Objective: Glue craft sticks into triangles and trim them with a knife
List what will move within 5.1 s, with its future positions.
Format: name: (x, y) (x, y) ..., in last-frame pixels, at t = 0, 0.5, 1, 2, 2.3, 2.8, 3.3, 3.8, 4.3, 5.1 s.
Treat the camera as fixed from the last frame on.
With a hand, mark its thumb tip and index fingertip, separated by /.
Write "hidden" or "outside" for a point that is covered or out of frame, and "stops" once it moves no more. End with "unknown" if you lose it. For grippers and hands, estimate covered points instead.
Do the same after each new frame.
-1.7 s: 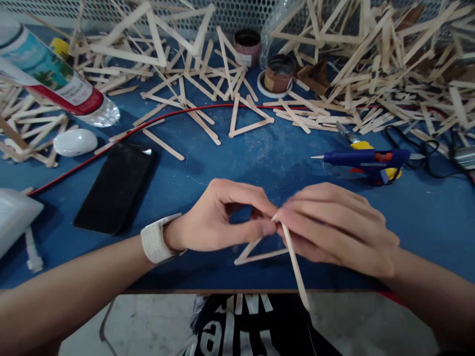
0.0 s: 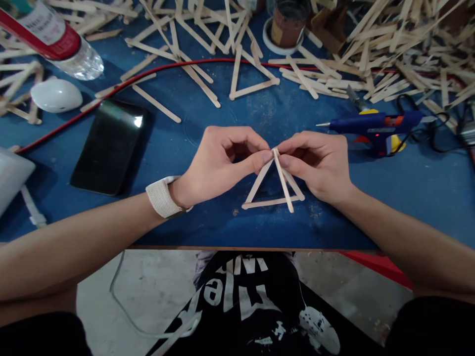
craft stick triangle with an extra upright stick: (274, 186) (274, 188) (280, 194) (290, 219) (291, 222) (292, 223) (293, 225) (285, 201) (278, 179) (271, 184)
left hand: (287, 156)/(273, 160) (289, 154)/(271, 164) (288, 164)/(269, 161) (270, 203)/(271, 187) (268, 206)/(269, 194) (270, 208)/(265, 203) (265, 209)/(267, 210) (263, 160)/(275, 170) (283, 153)/(277, 150) (270, 160)/(274, 154)
right hand: (272, 167)/(271, 154) (270, 172)/(271, 157) (270, 176)/(271, 162) (269, 207)/(262, 202) (269, 213)/(263, 209) (270, 215)/(267, 208) (270, 216)/(268, 210) (272, 187)/(273, 174) (280, 148)/(276, 138) (280, 153)/(278, 153)

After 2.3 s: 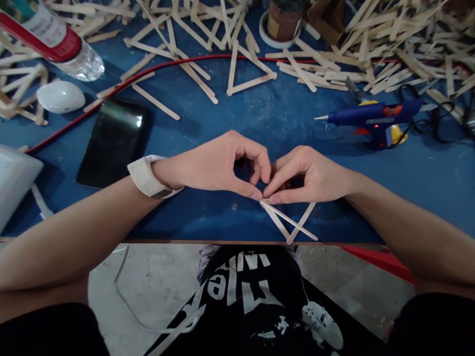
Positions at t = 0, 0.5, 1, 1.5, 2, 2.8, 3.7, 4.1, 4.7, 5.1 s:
craft stick triangle with an extra upright stick: (289, 215) (290, 215) (291, 217) (283, 193) (276, 172) (269, 178) (258, 196) (257, 197) (253, 192) (253, 192)
blue hot glue gun: (374, 117) (374, 117) (374, 117) (374, 117) (374, 117) (374, 117) (374, 117) (362, 138) (350, 160) (348, 174)
left hand: (266, 199)/(267, 187) (269, 201)/(263, 196) (264, 202)/(266, 203) (261, 154)/(273, 163) (280, 146)/(274, 143) (268, 154)/(272, 147) (261, 170)/(267, 164) (260, 177)/(264, 164) (262, 176)/(256, 181) (264, 175)/(255, 182)
right hand: (267, 206)/(261, 202) (269, 208)/(265, 201) (269, 209)/(266, 203) (270, 179)/(270, 166) (277, 141)/(272, 131) (277, 146)/(275, 146) (314, 145)/(304, 125) unknown

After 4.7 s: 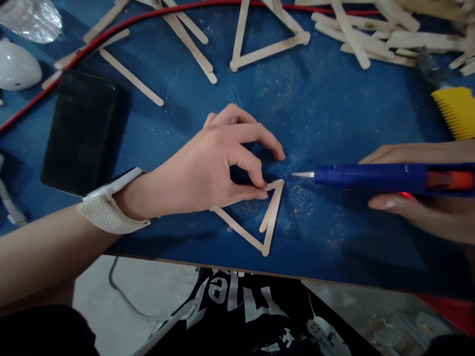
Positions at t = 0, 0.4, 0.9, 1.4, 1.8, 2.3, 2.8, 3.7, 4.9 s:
blue hot glue gun: (397, 179) (389, 199) (389, 198) (390, 196) (389, 195) (389, 192) (389, 190) (392, 186) (390, 197)
right hand: (351, 201)/(355, 185) (336, 221)/(354, 193) (334, 216)/(355, 198) (333, 215)/(357, 198) (330, 217)/(358, 200) (328, 216)/(358, 200) (327, 211)/(362, 202) (328, 208)/(378, 203) (334, 213)/(355, 202)

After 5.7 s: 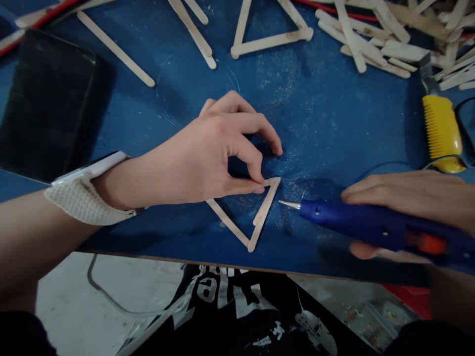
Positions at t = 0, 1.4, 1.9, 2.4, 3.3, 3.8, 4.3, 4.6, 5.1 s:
craft stick triangle with an extra upright stick: (247, 210) (275, 198) (288, 184) (288, 183) (296, 182) stops
blue hot glue gun: (386, 229) hidden (474, 132) (387, 183) (287, 241) (284, 238) (288, 239) stops
left hand: (263, 185)/(255, 191) (269, 173)/(251, 183) (266, 198)/(261, 206) (262, 281)/(281, 218) (252, 259)/(273, 230) (251, 254)/(275, 228) stops

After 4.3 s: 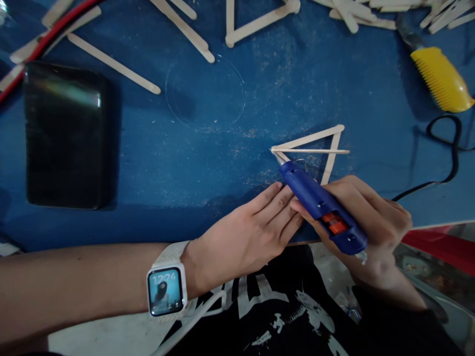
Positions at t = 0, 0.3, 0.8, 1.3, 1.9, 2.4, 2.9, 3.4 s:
blue hot glue gun: (321, 208) (322, 208) (324, 206) (325, 205) (325, 205) (328, 205) stops
right hand: (302, 197)/(316, 203) (303, 197)/(315, 202) (310, 195)/(316, 201) (316, 196)/(318, 204) (313, 197)/(318, 204) (310, 199)/(319, 204) (302, 202)/(319, 204) (297, 202)/(320, 202)

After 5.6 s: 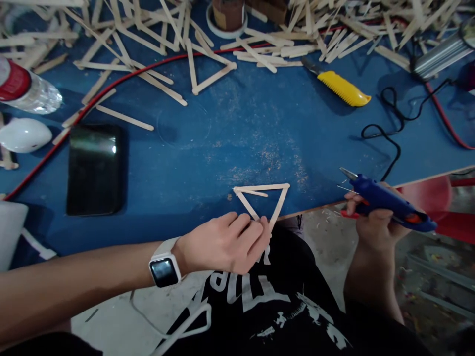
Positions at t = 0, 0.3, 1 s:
craft stick triangle with an extra upright stick: (264, 202) (259, 198) (258, 154)
blue hot glue gun: hidden (369, 205) (292, 190)
left hand: (262, 228)/(268, 221) (262, 217)/(262, 213) (243, 182)/(237, 190)

